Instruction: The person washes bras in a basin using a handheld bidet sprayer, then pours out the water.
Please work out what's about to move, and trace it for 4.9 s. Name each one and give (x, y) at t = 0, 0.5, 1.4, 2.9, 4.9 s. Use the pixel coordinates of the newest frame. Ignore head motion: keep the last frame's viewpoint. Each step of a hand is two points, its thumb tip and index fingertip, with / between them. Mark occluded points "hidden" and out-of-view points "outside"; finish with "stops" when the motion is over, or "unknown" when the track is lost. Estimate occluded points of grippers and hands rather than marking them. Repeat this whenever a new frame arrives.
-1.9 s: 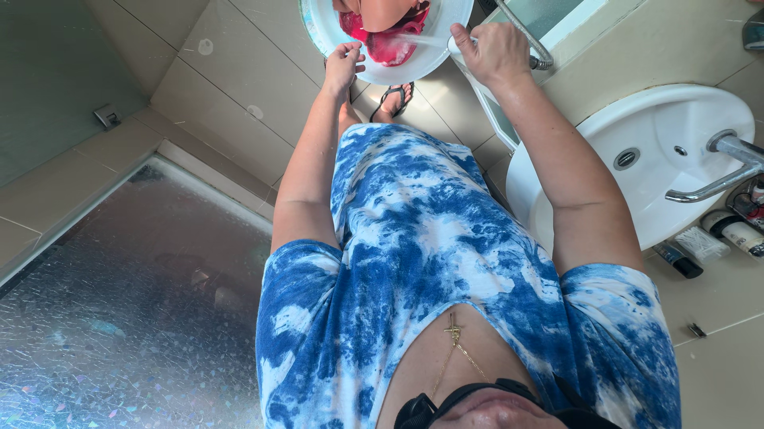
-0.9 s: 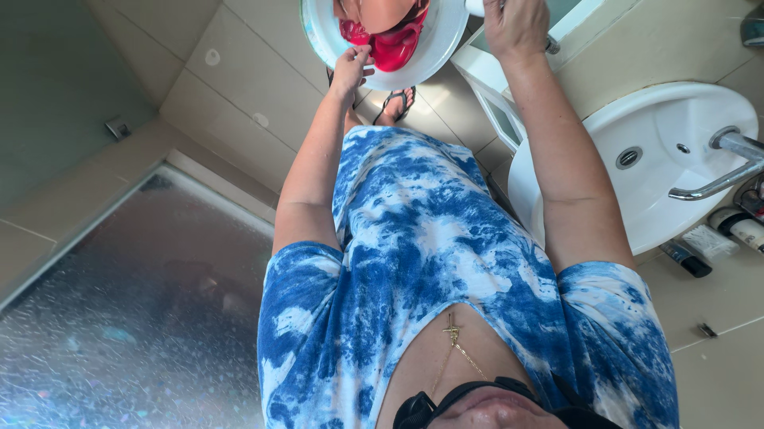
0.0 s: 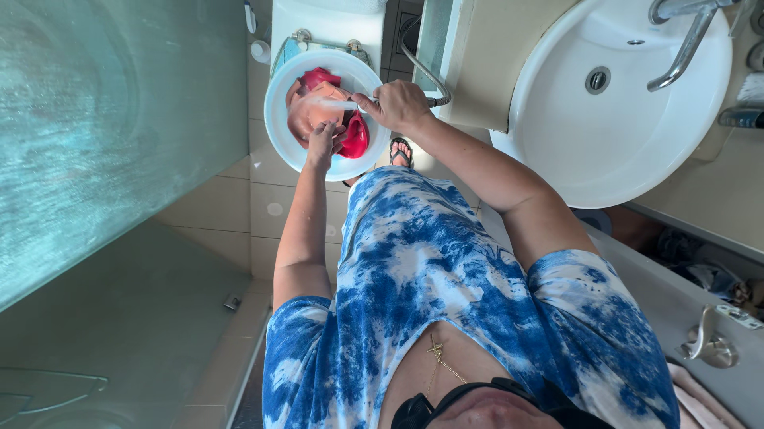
white handheld bidet sprayer: (372, 104) (371, 111) (370, 112) (372, 108) (345, 112)
left hand: (332, 121)/(337, 118) (334, 121)/(339, 118) (332, 128)/(338, 124) (338, 128)/(343, 125) (331, 152)/(335, 148)
right hand: (353, 99)/(386, 113) (350, 105)/(381, 119) (350, 107)/(381, 121) (354, 105)/(387, 117) (326, 113)/(362, 113)

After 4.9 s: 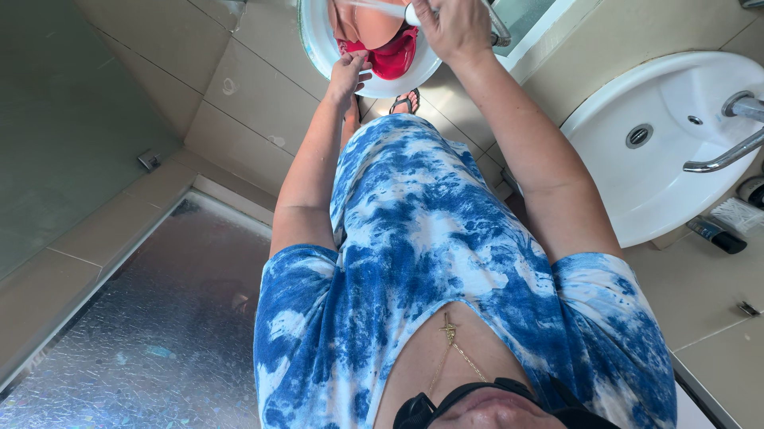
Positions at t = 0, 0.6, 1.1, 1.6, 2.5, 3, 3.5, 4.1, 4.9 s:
white handheld bidet sprayer: (425, 15) hidden hidden (485, 7) (444, 40) (431, 54) (438, 59) (440, 60) (445, 56)
left hand: (362, 55)/(366, 54) (359, 53)/(363, 52) (359, 53)/(363, 51) (360, 53)/(365, 51) (368, 51)/(371, 51) (380, 42)/(383, 39) (387, 44)/(391, 42) (393, 48)/(398, 47) (393, 47)/(396, 43)

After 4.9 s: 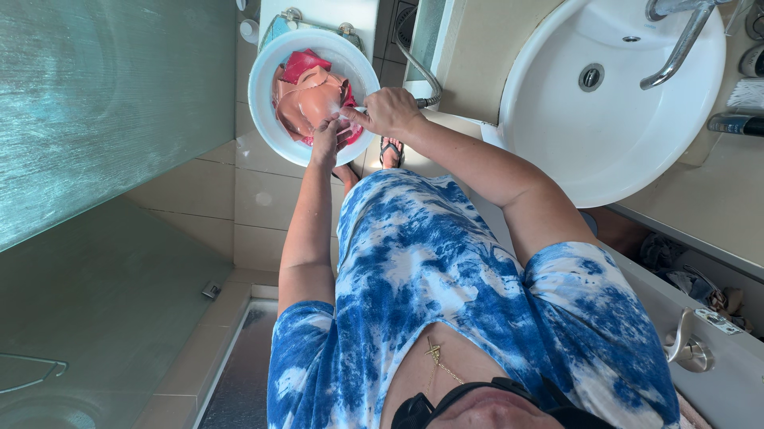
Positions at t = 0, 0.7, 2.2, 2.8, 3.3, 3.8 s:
white handheld bidet sprayer: (363, 112) (363, 110) (376, 82) (352, 85) hidden hidden
left hand: (337, 120)/(339, 115) (337, 119)/(339, 114) (330, 125)/(333, 120) (315, 137)/(318, 132) stops
right hand: (342, 116)/(378, 120) (342, 113)/(377, 119) (355, 81)/(385, 86) (333, 84)/(367, 90) unknown

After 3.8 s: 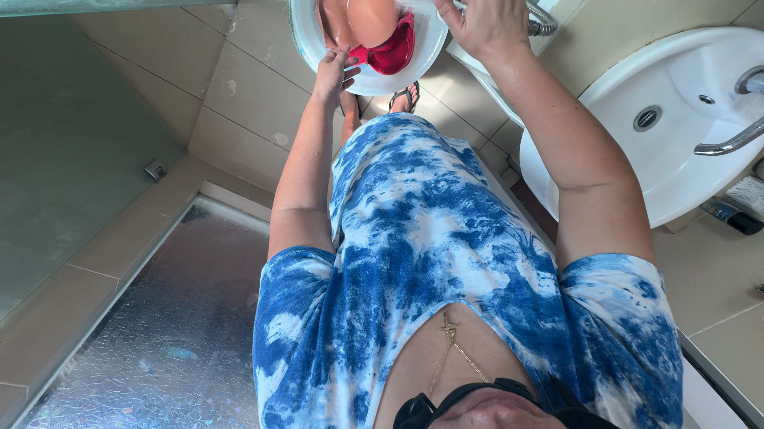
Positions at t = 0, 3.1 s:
peach bra: (363, 20) outside
left hand: (345, 53)/(349, 48) (370, 55)/(353, 17)

